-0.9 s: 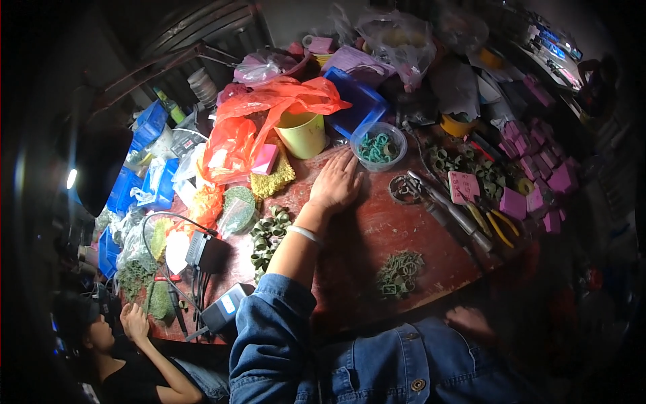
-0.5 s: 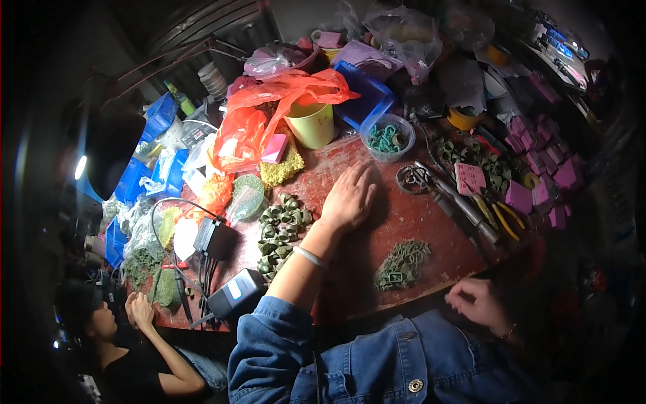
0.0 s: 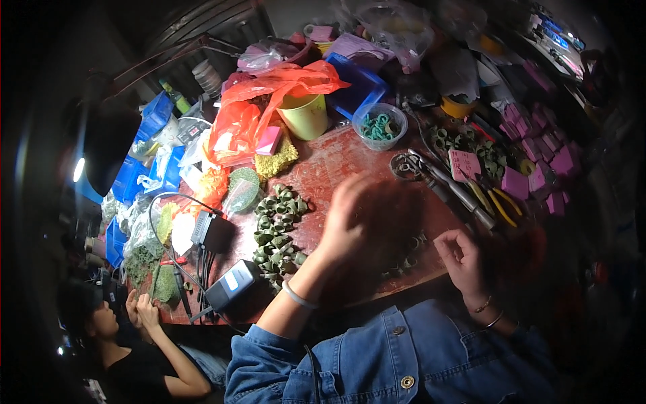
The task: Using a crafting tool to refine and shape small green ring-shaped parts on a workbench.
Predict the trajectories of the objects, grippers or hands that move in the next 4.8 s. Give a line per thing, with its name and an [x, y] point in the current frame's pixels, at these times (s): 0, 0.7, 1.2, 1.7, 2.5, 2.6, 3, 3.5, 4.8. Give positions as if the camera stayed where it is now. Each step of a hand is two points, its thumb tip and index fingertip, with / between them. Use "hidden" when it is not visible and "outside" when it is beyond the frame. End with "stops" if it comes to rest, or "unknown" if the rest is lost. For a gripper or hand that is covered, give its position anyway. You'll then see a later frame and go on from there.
pile of thin green ring scraps: [402, 255] [402, 255] [402, 255] [402, 255] [402, 255] [402, 255] [407, 242] [403, 246] [399, 252]
left hand: [363, 212]/[373, 182] [351, 200]/[347, 197] [352, 207]/[348, 205] [425, 264]/[417, 257] [383, 232]/[364, 195] [394, 244]/[385, 204] [404, 292]/[394, 228] [408, 294]/[403, 235] [376, 267]/[335, 221]
right hand: [437, 244]/[438, 245] [434, 247]/[437, 247] [434, 246]/[437, 245] [431, 273]/[433, 261] [486, 301]/[496, 301] [481, 295]/[491, 297] [442, 247]/[442, 234] [410, 237]/[405, 221] [432, 229]/[428, 215]

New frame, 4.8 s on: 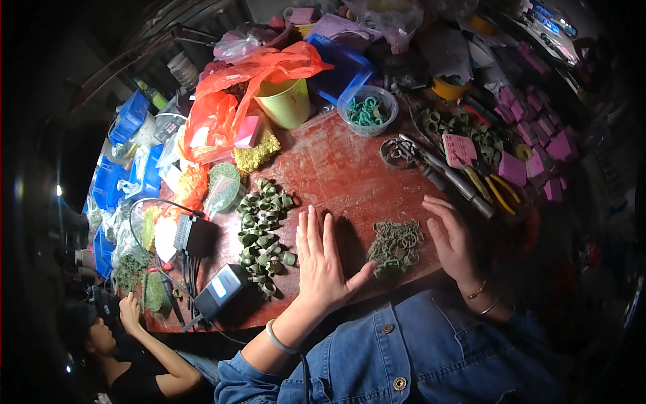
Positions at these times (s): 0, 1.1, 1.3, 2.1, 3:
pile of thin green ring scraps: [395, 246] [396, 239] [396, 238] hidden [367, 88]
left hand: [371, 263]/[324, 217] [404, 265]/[379, 213] [391, 243]/[375, 207] [346, 190]/[350, 188] [342, 182]/[356, 182]
right hand: [429, 221]/[424, 206] [392, 242]/[390, 216] [394, 235]/[401, 203] [371, 245]/[366, 234] [349, 88]/[367, 96]

